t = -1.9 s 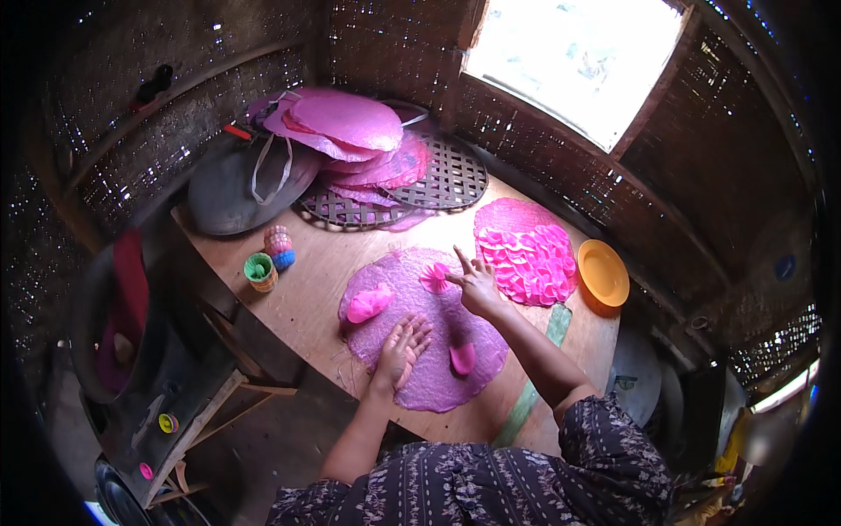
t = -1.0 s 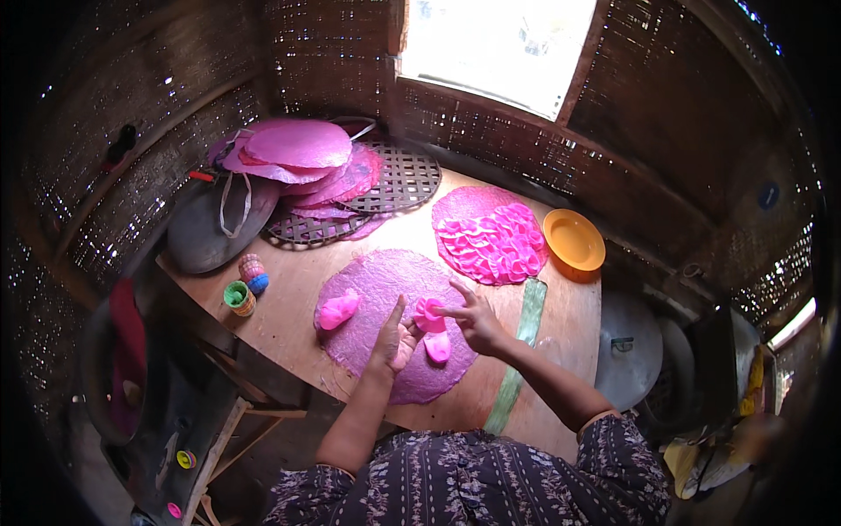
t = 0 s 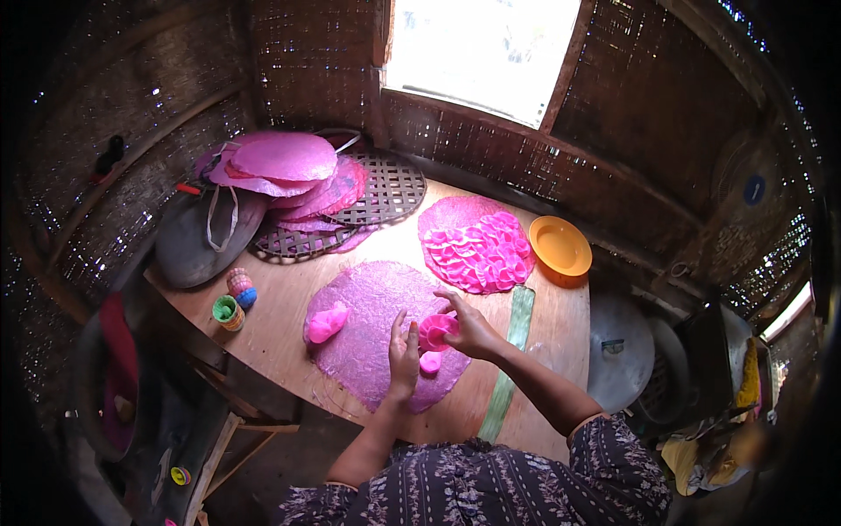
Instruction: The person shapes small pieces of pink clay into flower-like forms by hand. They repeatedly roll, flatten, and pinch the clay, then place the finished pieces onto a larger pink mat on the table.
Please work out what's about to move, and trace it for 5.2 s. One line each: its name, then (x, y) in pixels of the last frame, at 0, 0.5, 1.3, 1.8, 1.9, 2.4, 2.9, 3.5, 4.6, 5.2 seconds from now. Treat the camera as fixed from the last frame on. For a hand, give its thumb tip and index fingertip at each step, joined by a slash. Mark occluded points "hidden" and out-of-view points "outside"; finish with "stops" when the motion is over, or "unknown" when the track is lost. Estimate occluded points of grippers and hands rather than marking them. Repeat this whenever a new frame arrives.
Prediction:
pink clay flower: (436, 331) (454, 223) hidden hidden hidden hidden hidden hidden hidden hidden
large pink clay lump: (325, 323) (325, 323) (325, 323) (325, 323) (335, 317) (293, 332) (393, 346) (335, 333) (342, 357) (342, 357)
small pink clay lump: (430, 362) (430, 362) (430, 362) (426, 362) (426, 354) (443, 323) (409, 328) (489, 314) (540, 409) (507, 407)
left hand: (411, 323)/(405, 308) (410, 292)/(374, 277) (414, 300)/(393, 282) (397, 312)/(371, 290) (347, 330)/(329, 304) (316, 338)/(297, 317) (412, 358)/(395, 341) (359, 329)/(330, 313) (525, 359)/(552, 327) (501, 365)/(523, 378)
right hand: (441, 335)/(437, 292) (453, 231)/(452, 196) (481, 202)/(477, 186) (431, 369)/(432, 356) (433, 365)/(432, 358) (456, 313)/(440, 315) (395, 349)/(408, 310) (501, 302)/(489, 298) (535, 416)/(533, 314) (565, 366)/(512, 348)

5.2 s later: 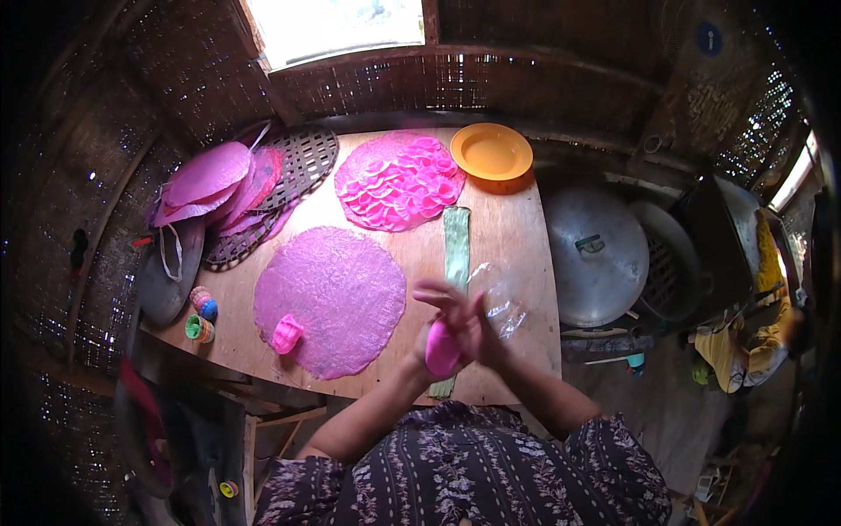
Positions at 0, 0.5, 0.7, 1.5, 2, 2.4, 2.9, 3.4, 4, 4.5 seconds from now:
small pink clay lump: (442, 348) (405, 331) (412, 335) (467, 317) (471, 302) (475, 255) (470, 327) (473, 276) (467, 262) (477, 222)
clear plastic sheet: (497, 301) (453, 306) (420, 327) (460, 301) (463, 309) (453, 259) (454, 337) (452, 292) (418, 293) (435, 299)
green leaf strip: (456, 279) (456, 279) (456, 279) (461, 291) (461, 287) (461, 292) (459, 289) (459, 293) (457, 301) (457, 301)
left hand: (438, 301)/(471, 309) (386, 298)/(424, 285) (407, 303)/(441, 297) (465, 398)/(461, 370) (467, 401)/(461, 375) (468, 400)/(460, 376) (470, 398)/(460, 373) (467, 400)/(460, 377) (415, 278)/(396, 264) (445, 259)/(446, 247)
right hand: (481, 292)/(423, 284) (461, 308)/(459, 293) (419, 319)/(417, 297) (456, 309)/(467, 298) (460, 324)/(483, 280) (462, 262)/(486, 226) (458, 344)/(472, 304) (460, 289)/(479, 252) (448, 260)/(465, 230) (500, 227)/(498, 222)

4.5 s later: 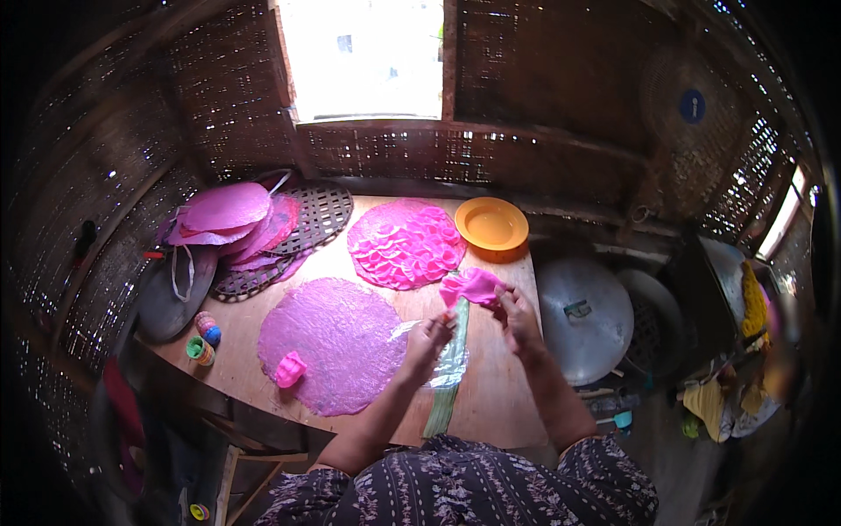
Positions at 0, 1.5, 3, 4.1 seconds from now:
small pink clay lump: (476, 285) (455, 338) (406, 359) (406, 359)
pink clay flower: hidden (486, 307) (392, 349) (399, 353)
left hand: (445, 316)/(445, 307) (431, 344)/(428, 338) (389, 345)/(393, 342) (406, 363)/(407, 356)
right hand: (496, 290)/(493, 286) (478, 322)/(458, 315) (414, 349)/(403, 355) (414, 357)/(410, 339)

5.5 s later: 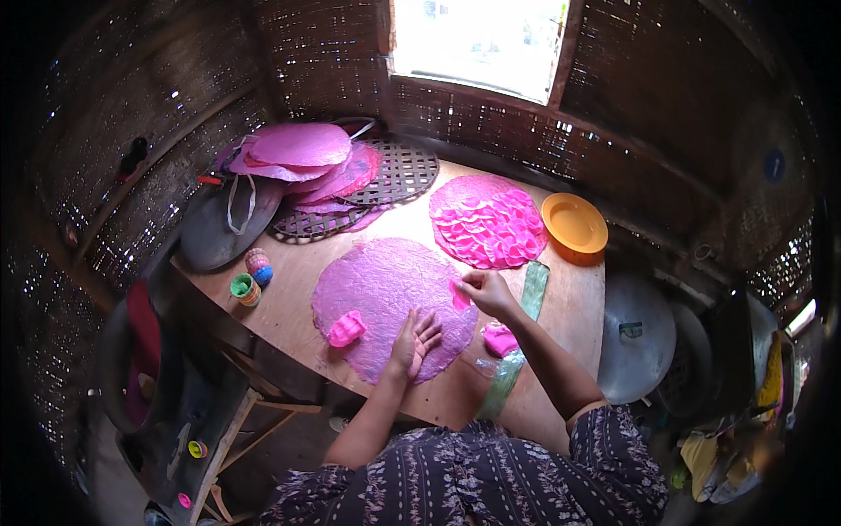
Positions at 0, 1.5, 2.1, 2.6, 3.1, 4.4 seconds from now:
small pink clay lump: (499, 339) (491, 371) (474, 388) (434, 347) (462, 358) (524, 342)
clear plastic sheet: (494, 352) (494, 352) (494, 352) (486, 327) (451, 355) (504, 347)
pink clay flower: (459, 293) (397, 261) stops
left hand: (412, 312)/(420, 304) (466, 314)/(504, 311) (477, 344)/(502, 342) (411, 307)/(444, 301) (455, 331)/(480, 327) (478, 442)/(484, 426)
right hand: (455, 286)/(458, 285) (483, 356)/(489, 319) (472, 380)/(448, 335) (491, 312)/(497, 311) (457, 354)/(470, 344) (507, 358)/(537, 336)

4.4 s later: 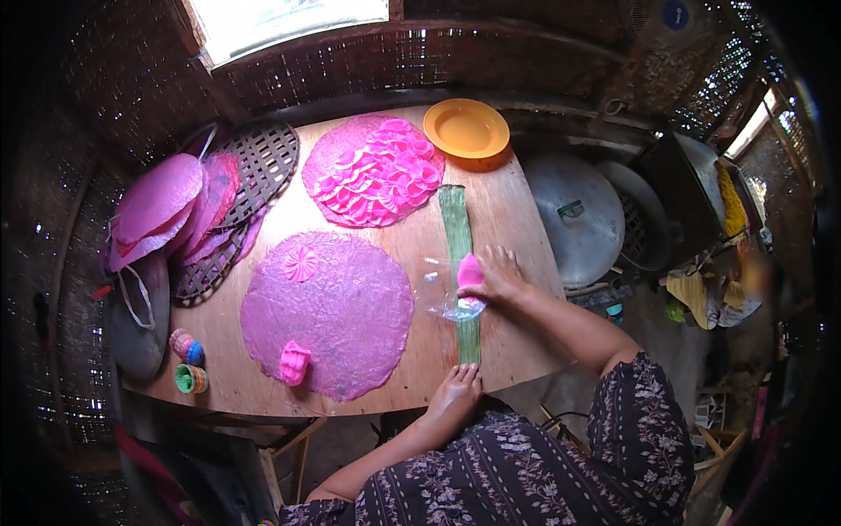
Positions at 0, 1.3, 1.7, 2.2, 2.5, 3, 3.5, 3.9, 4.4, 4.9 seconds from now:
small pink clay lump: (469, 276) (465, 247) (447, 226) (416, 283) (369, 272) (406, 255) (427, 260) (429, 296) stops
clear plastic sheet: (451, 287) (462, 271) (441, 269) (459, 336) (466, 301) (472, 304) stops
pink clay flower: hidden hidden hidden hidden hidden hidden hidden (461, 264) (446, 289) (399, 301)
green leaf strip: (464, 279) (465, 285) (491, 298) stops
left hand: (477, 391)/(474, 374) (475, 387)/(471, 375) (445, 331)/(437, 314) (391, 267)/(414, 270) (367, 278)/(363, 269) (411, 268)/(391, 260) (434, 272)/(416, 260) (399, 275)/(411, 264) (446, 290)/(441, 281) (376, 298)/(381, 290)
right hand: (460, 298)/(479, 259) (454, 251)/(464, 224) (440, 243)/(441, 218) (456, 277)/(439, 239) (456, 287)/(448, 255) (438, 286)/(415, 263) (459, 257)/(435, 249) (510, 226)/(441, 226) (484, 234)/(432, 241) (422, 285)/(409, 291)

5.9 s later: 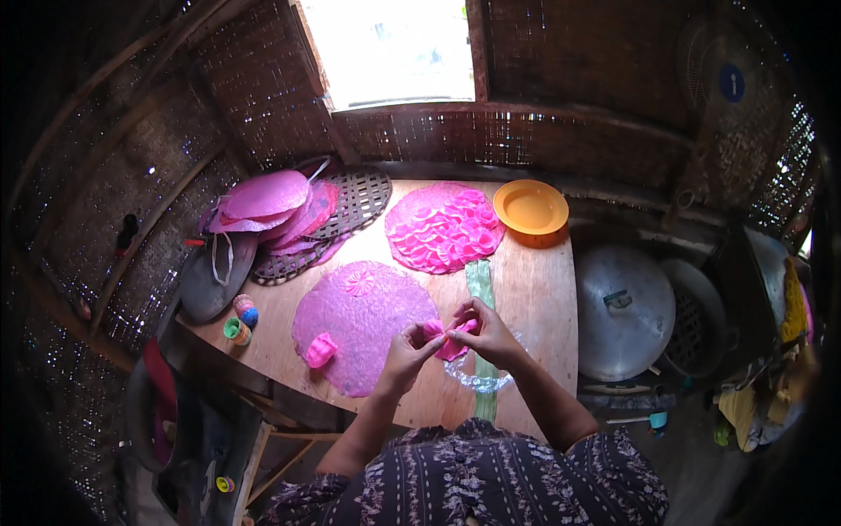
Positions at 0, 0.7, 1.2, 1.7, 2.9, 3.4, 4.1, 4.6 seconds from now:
pink clay flower: (444, 329) (421, 321) (423, 331) (426, 335) (456, 352) (448, 357) (413, 339) (389, 323)
left hand: (441, 339)/(439, 329) (404, 319)/(413, 311) (419, 329)/(417, 318) (404, 328)/(418, 321) (439, 345)/(449, 334) (440, 360)/(450, 348) (403, 347)/(409, 337) (381, 334)/(389, 321)
right hand: (450, 333)/(455, 316) (444, 319)/(432, 324) (438, 321)/(438, 312) (453, 317)/(442, 321) (453, 346)/(435, 309) (440, 359)/(419, 324) (474, 338)/(456, 321) (401, 336)/(377, 324)

